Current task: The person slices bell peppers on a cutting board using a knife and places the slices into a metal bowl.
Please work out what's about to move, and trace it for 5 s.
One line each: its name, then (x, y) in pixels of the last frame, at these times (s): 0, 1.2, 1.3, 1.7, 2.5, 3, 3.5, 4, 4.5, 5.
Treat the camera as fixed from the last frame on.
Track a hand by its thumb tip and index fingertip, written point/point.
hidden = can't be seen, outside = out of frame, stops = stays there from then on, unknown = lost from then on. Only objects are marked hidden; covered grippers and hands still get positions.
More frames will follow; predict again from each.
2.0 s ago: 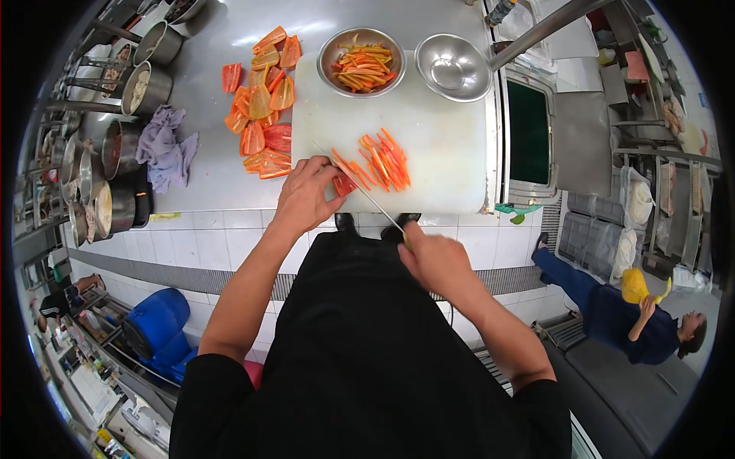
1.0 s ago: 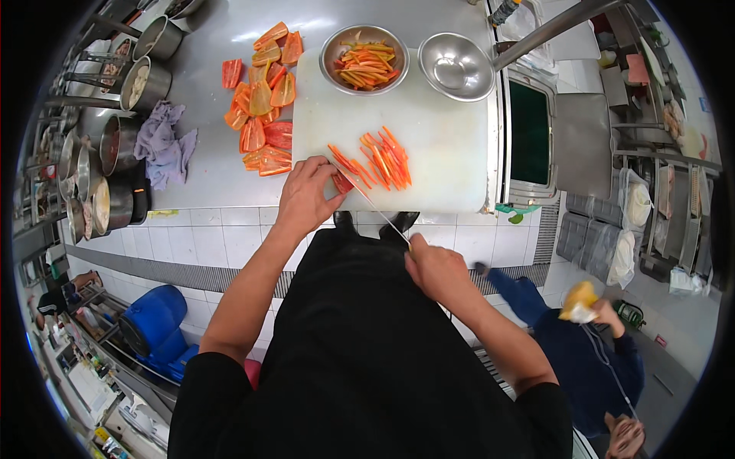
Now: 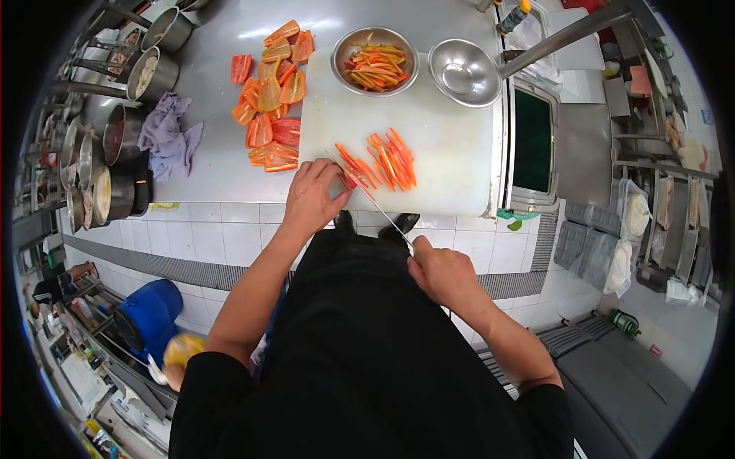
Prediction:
kitchen knife with yellow handle: (388, 218) (369, 191) (368, 188) (387, 220) (446, 217) (491, 223) (482, 215) (481, 218) (466, 215) (400, 211)
bunch of red pepper strips: (393, 160) (393, 160) (393, 160) (393, 160) (393, 160) (372, 168) (376, 130) (375, 48) (376, 61) (376, 61)
left hand: (345, 188)/(339, 168) (347, 188)/(343, 173) (343, 188)/(341, 174) (340, 181)/(339, 171) (379, 180)/(383, 147) (348, 164)/(378, 165) (368, 128)/(379, 121) (364, 47)/(369, 32) (372, 31)/(375, 33) (356, 162)/(351, 141)
right hand: (409, 253)/(421, 245) (392, 229)/(404, 222) (388, 223)/(400, 215) (412, 258)/(423, 252) (472, 267)/(476, 241) (480, 268)/(493, 250) (472, 260)/(484, 242) (470, 265)/(482, 246) (465, 260)/(472, 248) (413, 242)/(415, 249)

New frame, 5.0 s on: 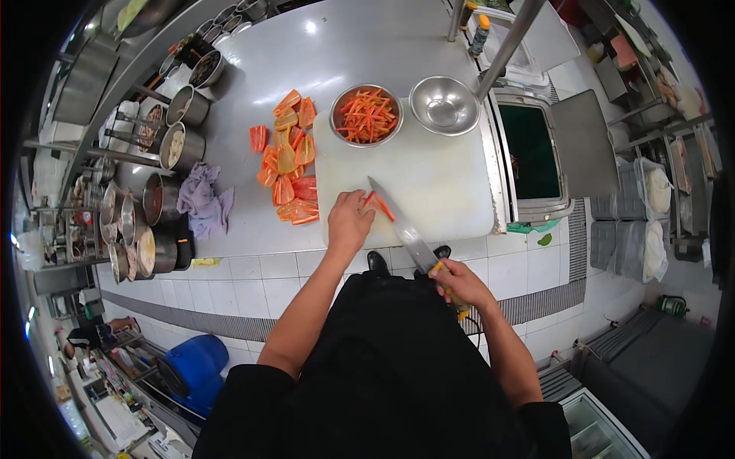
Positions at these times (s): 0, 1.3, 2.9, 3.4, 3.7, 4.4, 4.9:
kitchen knife with yellow handle: (416, 244) (448, 155) (442, 252) (428, 253) (429, 266) (427, 264) (420, 255)
yellow bell pepper piece: (286, 157) hidden (380, 222) stops
left hand: (369, 208)/(362, 190) (287, 117)/(289, 120) (374, 217)/(368, 216) (377, 239)/(382, 212) (380, 238)/(380, 208) stops
right hand: (431, 271)/(435, 277) (449, 199)/(452, 189) (451, 289)/(461, 274) (441, 289)/(449, 275) (447, 303)/(454, 290) (442, 294)/(454, 289) (438, 286)/(448, 281)

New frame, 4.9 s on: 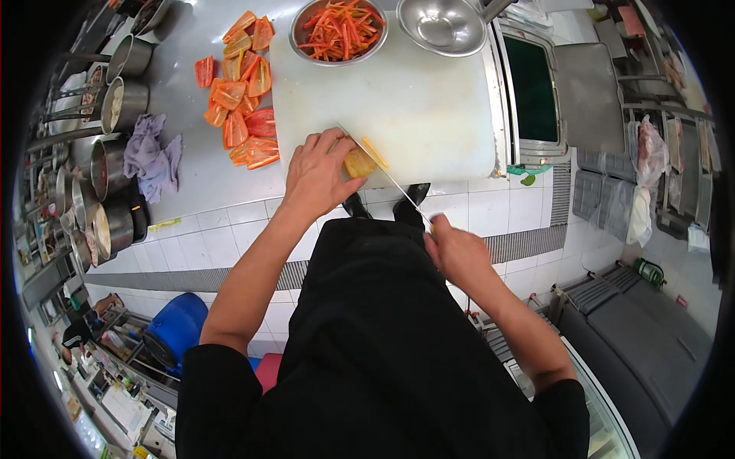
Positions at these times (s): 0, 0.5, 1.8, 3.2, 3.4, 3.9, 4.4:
kitchen knife with yellow handle: (407, 197) (397, 183) (390, 180) (396, 158) (390, 153) (393, 151) (395, 149)
yellow bell pepper piece: (358, 162) (359, 163) (357, 163) (371, 154) stops
left hand: (357, 178)/(350, 144) (356, 177)/(349, 144) (352, 177)/(345, 146) (365, 169)/(357, 148) (365, 167)/(355, 143) (372, 168)/(366, 144) (367, 166)/(358, 139)
right hand: (427, 235)/(440, 229) (421, 221)/(432, 216) (417, 218)/(429, 212) (417, 194)/(423, 178) (414, 191)/(420, 173) (420, 195)/(429, 172) (418, 190)/(423, 172)

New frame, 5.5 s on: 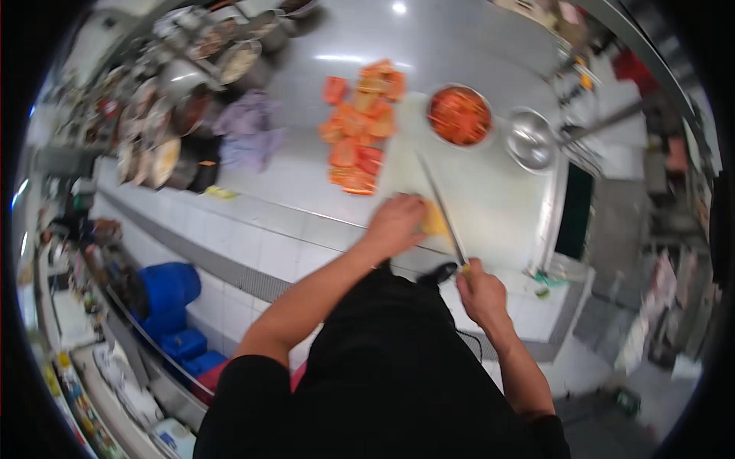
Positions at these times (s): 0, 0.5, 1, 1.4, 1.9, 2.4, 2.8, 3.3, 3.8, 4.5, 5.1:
kitchen knife with yellow handle: (452, 235) (457, 274) (457, 246) (456, 240) (453, 236) (456, 232) (454, 264) (442, 239) (445, 237) (447, 247) (443, 231)
right hand: (458, 273)/(469, 265) (464, 313)/(474, 307) (462, 280)/(471, 271) (462, 274)/(470, 275) (459, 271)/(470, 271) (462, 272)/(472, 264) (462, 301)/(472, 295) (453, 276)/(463, 274) (455, 273)/(464, 271) (456, 278)/(467, 277) (452, 261)/(460, 257)

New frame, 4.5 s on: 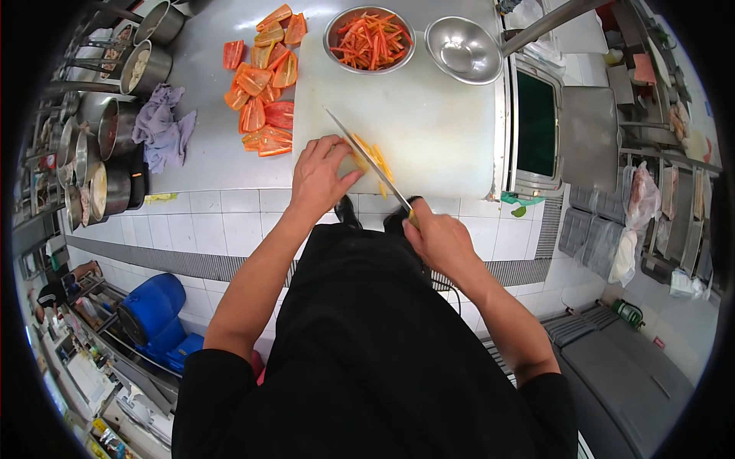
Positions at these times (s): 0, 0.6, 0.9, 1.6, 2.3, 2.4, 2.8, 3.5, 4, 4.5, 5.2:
kitchen knife with yellow handle: (389, 186) (380, 169) (404, 174) (461, 205) (409, 175) (408, 184) (404, 195) (402, 204) (398, 200) (388, 186) (396, 208)
orange-red bell pepper piece: (273, 138) (273, 138) (273, 138) (255, 130) (345, 151) (348, 153) (356, 156) (355, 160) stops
bunch of yellow and orange pepper strips: (377, 161) (377, 161) (374, 146) (391, 132) stops
left hand: (356, 170)/(351, 146) (360, 180)/(355, 161) (387, 187)/(386, 165) (258, 113)/(250, 111) (337, 151)/(330, 139) (339, 159)/(335, 140) (349, 173)/(352, 143) (352, 174)/(351, 143) (353, 175)/(351, 144) (354, 175)/(352, 145) (349, 173)/(344, 145)
right hand: (408, 219)/(420, 214) (398, 201)/(407, 194) (422, 217)/(427, 190) (467, 260)/(475, 241) (423, 217)/(431, 203) (423, 225)/(430, 210) (419, 236)/(427, 223) (419, 242)/(430, 236) (413, 237)/(426, 230) (408, 225)/(419, 220) (412, 241)/(423, 234)

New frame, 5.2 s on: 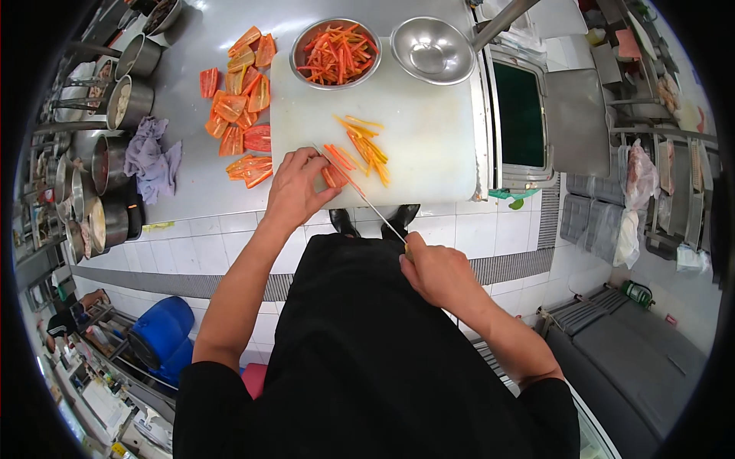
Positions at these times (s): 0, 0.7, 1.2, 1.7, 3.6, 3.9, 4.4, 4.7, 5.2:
kitchen knife with yellow handle: (382, 218) (361, 190) (366, 202) (354, 185) (435, 172) (431, 201) (388, 197) (367, 192) (368, 115)
bunch of yellow and orange pepper strips: (365, 143) (365, 143) (365, 143) (365, 143) (365, 150) (348, 159) (361, 157) (344, 156) (343, 71)
left hand: (333, 187)/(326, 160) (335, 189)/(327, 165) (333, 187)/(325, 165) (330, 187)/(325, 167) (361, 158)/(347, 122) (332, 195)/(303, 145) (358, 176)/(357, 130) (340, 161)/(338, 136) (332, 78)/(328, 57)
right hand: (400, 250)/(412, 242) (384, 223)/(397, 216) (390, 236)/(401, 226) (379, 217)/(389, 209) (459, 227)/(460, 199) (452, 242)/(450, 229) (404, 225)/(399, 221) (381, 219)/(377, 211) (383, 146)/(381, 141)

